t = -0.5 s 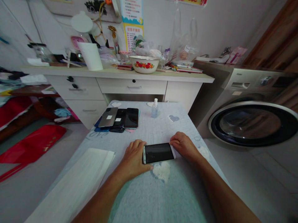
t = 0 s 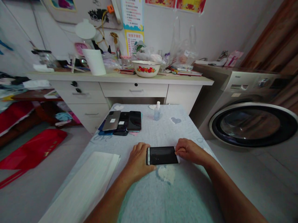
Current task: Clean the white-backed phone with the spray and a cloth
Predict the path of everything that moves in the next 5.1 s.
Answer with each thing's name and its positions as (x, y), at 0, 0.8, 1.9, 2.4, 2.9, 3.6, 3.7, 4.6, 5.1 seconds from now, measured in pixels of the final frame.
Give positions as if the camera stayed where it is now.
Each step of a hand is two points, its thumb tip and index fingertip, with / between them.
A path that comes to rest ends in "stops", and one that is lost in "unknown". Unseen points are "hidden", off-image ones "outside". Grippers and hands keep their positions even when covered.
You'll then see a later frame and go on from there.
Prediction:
small pink cleaning swab: (176, 153) (174, 148) (175, 148) (178, 156) (174, 146) (174, 145) (174, 147) stops
right hand: (178, 152)/(177, 154) (175, 146)/(174, 147) (176, 148)/(175, 149) (180, 155)/(179, 158) (175, 145)/(174, 147) (175, 145)/(174, 147) (175, 146)/(174, 147) (176, 148)/(174, 149) (176, 149)/(174, 150)

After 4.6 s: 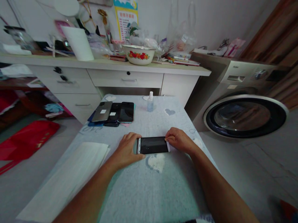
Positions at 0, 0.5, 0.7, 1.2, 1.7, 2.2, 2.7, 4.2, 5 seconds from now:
small pink cleaning swab: (166, 139) (165, 140) (164, 136) (165, 139) (168, 145) (165, 136) stops
right hand: (168, 139)/(166, 139) (167, 139)/(165, 140) (166, 135)/(164, 136) (166, 138)/(166, 139) (169, 145)/(168, 146) (166, 135)/(165, 136) (167, 139)/(167, 139) (167, 139)/(167, 140) (166, 136)/(165, 137)

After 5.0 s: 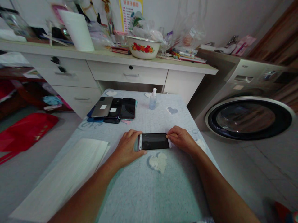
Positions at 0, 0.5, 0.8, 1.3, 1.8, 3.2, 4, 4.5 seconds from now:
small pink cleaning swab: (167, 137) (169, 145) (170, 145) (167, 136) (168, 137) (151, 135) (142, 134) (143, 134)
left hand: (144, 150)/(143, 134) (144, 150)/(144, 134) (144, 150)/(144, 134) (144, 150)/(143, 134) (143, 150)/(144, 134) (143, 150)/(144, 134) (144, 151)/(142, 132) (143, 152)/(140, 129)
right hand: (169, 136)/(168, 136) (171, 147)/(172, 146) (172, 147)/(172, 147) (168, 136)/(167, 136) (169, 136)/(169, 137) (152, 133)/(151, 135) (142, 134)/(142, 135) (143, 132)/(143, 134)

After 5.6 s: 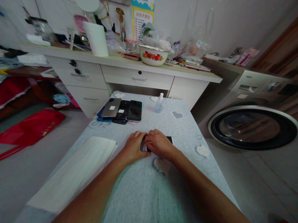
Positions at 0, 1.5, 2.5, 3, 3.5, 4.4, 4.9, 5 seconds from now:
small pink cleaning swab: (146, 146) (147, 147) (150, 140) (154, 149) (151, 137) (168, 137) (172, 140) (172, 143)
right hand: (147, 144)/(146, 146) (148, 146)/(147, 147) (151, 140)/(149, 140) (154, 150)/(154, 153) (152, 137)/(151, 138) (168, 135)/(167, 137) (173, 139)/(172, 141) (174, 142)/(173, 143)

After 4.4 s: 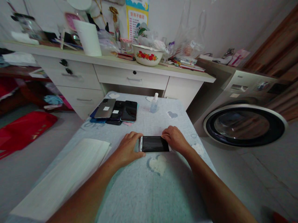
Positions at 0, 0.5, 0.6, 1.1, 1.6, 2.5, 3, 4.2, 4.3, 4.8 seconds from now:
small pink cleaning swab: (163, 136) (167, 140) (168, 142) (166, 148) (152, 150) (151, 142) (147, 142) (147, 149) (149, 149) (151, 143)
right hand: (163, 135)/(163, 137) (168, 139)/(167, 140) (169, 142)/(168, 143) (169, 148)/(167, 152) (154, 151)/(152, 153) (151, 142)/(151, 143) (147, 141)/(146, 141) (148, 151)/(145, 152) (151, 150)/(148, 151) (151, 143)/(149, 143)

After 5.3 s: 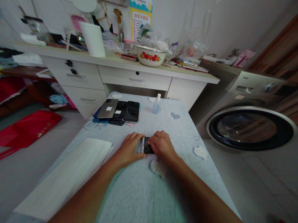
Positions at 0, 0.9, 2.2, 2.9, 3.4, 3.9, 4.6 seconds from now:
small pink cleaning swab: (150, 143) (150, 151) (161, 138) (156, 147) (159, 151) (166, 142) (158, 147)
right hand: (150, 143)/(148, 142) (150, 153)/(148, 154) (161, 138)/(160, 139) (156, 146)/(154, 148) (159, 152)/(158, 156) (166, 142)/(165, 144) (158, 148)/(156, 149)

